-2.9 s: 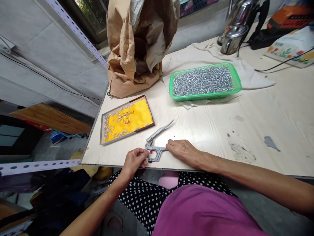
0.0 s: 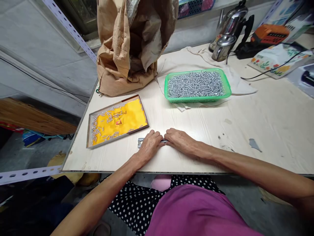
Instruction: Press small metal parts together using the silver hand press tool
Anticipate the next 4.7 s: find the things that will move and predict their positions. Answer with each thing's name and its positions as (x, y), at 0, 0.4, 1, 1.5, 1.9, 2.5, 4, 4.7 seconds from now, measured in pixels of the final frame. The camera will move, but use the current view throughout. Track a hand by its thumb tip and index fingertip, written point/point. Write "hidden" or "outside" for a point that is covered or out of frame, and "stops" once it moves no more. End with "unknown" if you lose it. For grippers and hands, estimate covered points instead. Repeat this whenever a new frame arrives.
silver hand press tool: (153, 142) (147, 143) (146, 149) (145, 149) (149, 149) stops
left hand: (166, 141)/(162, 144) (167, 150)/(165, 138) (176, 163)/(171, 149) (164, 158)/(165, 147) (130, 129)/(131, 131) (130, 128)/(130, 132) (147, 157)/(141, 159) (148, 160)/(141, 163)
right hand: (165, 141)/(167, 143) (165, 145)/(164, 132) (147, 147)/(147, 146) (127, 135)/(129, 136) (184, 76)/(184, 70) (164, 150)/(164, 152) (163, 148)/(161, 152) (165, 153)/(157, 133)

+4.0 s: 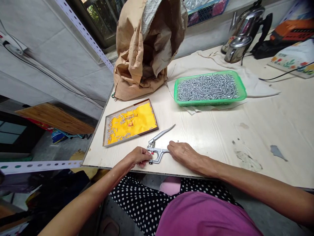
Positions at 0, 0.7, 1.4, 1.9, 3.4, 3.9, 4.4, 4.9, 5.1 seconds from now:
silver hand press tool: (158, 149) (158, 152) (170, 148) (170, 147) (155, 156) (155, 156) (157, 156) stops
small metal part: hidden hidden hidden hidden hidden hidden hidden (144, 155) (150, 162)
left hand: (157, 157)/(151, 159) (157, 161)/(151, 163) (173, 155)/(173, 143) (174, 151)/(170, 145) (120, 122)/(122, 123) (120, 122)/(122, 124) (136, 155)/(139, 157) (144, 155)/(144, 156) (151, 159)/(150, 161)
right hand: (173, 150)/(171, 154) (174, 155)/(166, 135) (177, 154)/(176, 145) (174, 150)/(174, 144) (172, 95)/(170, 93) (176, 132)/(172, 131) (169, 160)/(170, 158) (170, 157)/(170, 159) (172, 156)/(170, 161)

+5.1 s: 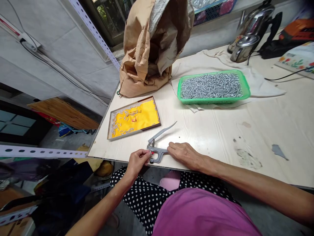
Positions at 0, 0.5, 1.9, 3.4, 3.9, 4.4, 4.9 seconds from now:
silver hand press tool: (159, 149) (159, 150) (166, 148) (158, 147) (158, 154) (160, 149) (160, 148)
left hand: (152, 152)/(151, 154) (155, 158)/(152, 160) (167, 153)/(169, 140) (186, 160)/(187, 152) (182, 162)/(183, 158) (129, 130)/(131, 133) (129, 127)/(130, 128)
right hand: (173, 150)/(171, 155) (172, 150)/(171, 154) (174, 154)/(166, 136) (168, 128)/(167, 128) (142, 147)/(143, 148) (200, 79)/(199, 77) (172, 147)/(171, 148)

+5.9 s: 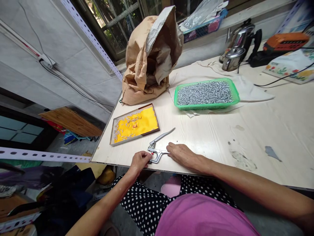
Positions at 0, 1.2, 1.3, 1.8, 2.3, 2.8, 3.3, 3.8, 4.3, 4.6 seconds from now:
silver hand press tool: (158, 151) (159, 151) (159, 151) (158, 150) (166, 148) (168, 148) (157, 142) (155, 151) (153, 159) (154, 155)
left hand: (154, 155)/(152, 158) (154, 157)/(152, 159) (154, 157)/(152, 159) (155, 155)/(152, 160) (167, 154)/(168, 140) (172, 151)/(170, 146) (171, 151)/(169, 140) (182, 169)/(179, 153) (182, 170)/(179, 156) (147, 144)/(149, 138)
right hand: (170, 154)/(169, 154) (172, 156)/(165, 135) (172, 155)/(165, 136) (171, 151)/(166, 141) (171, 152)/(165, 140) (173, 149)/(174, 147) (171, 149)/(171, 138) (160, 138)/(160, 137) (138, 154)/(139, 154) (175, 92)/(172, 90)

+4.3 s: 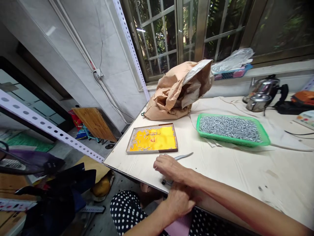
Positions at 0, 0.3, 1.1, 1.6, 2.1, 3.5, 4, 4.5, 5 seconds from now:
silver hand press tool: (170, 178) (174, 173) (175, 170) (175, 171) (175, 175) (178, 173) (184, 178) (188, 180) (189, 180)
small metal part: hidden hidden hidden hidden hidden (168, 175) (175, 181) (180, 186) (180, 187)
left hand: (201, 202)/(198, 184) (168, 160)/(170, 154) (150, 137)/(151, 138) (154, 168)/(152, 171) (151, 168)/(151, 169) (169, 176)/(168, 177) (177, 181)/(175, 183) (182, 186)/(177, 190) (183, 187)/(177, 191)
right hand: (157, 167)/(156, 168) (209, 118)/(205, 116) (189, 180)/(186, 179) (185, 182)/(186, 179) (183, 182)/(186, 178) (189, 177)/(192, 178) (197, 181)/(199, 184) (200, 191)/(198, 177) (203, 192)/(197, 166)

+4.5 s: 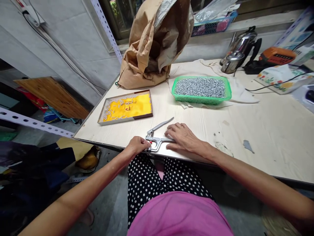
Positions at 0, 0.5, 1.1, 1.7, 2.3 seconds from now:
silver hand press tool: (157, 139) (158, 139) (163, 136) (168, 137) (154, 139)
left hand: (151, 145)/(148, 149) (153, 145)/(147, 149) (164, 142)/(164, 132) (171, 140)/(168, 139) (181, 154)/(180, 145)
right hand: (166, 146)/(166, 135) (169, 146)/(166, 127) (169, 143)/(169, 134) (174, 140)/(175, 139) (174, 125)/(173, 126)

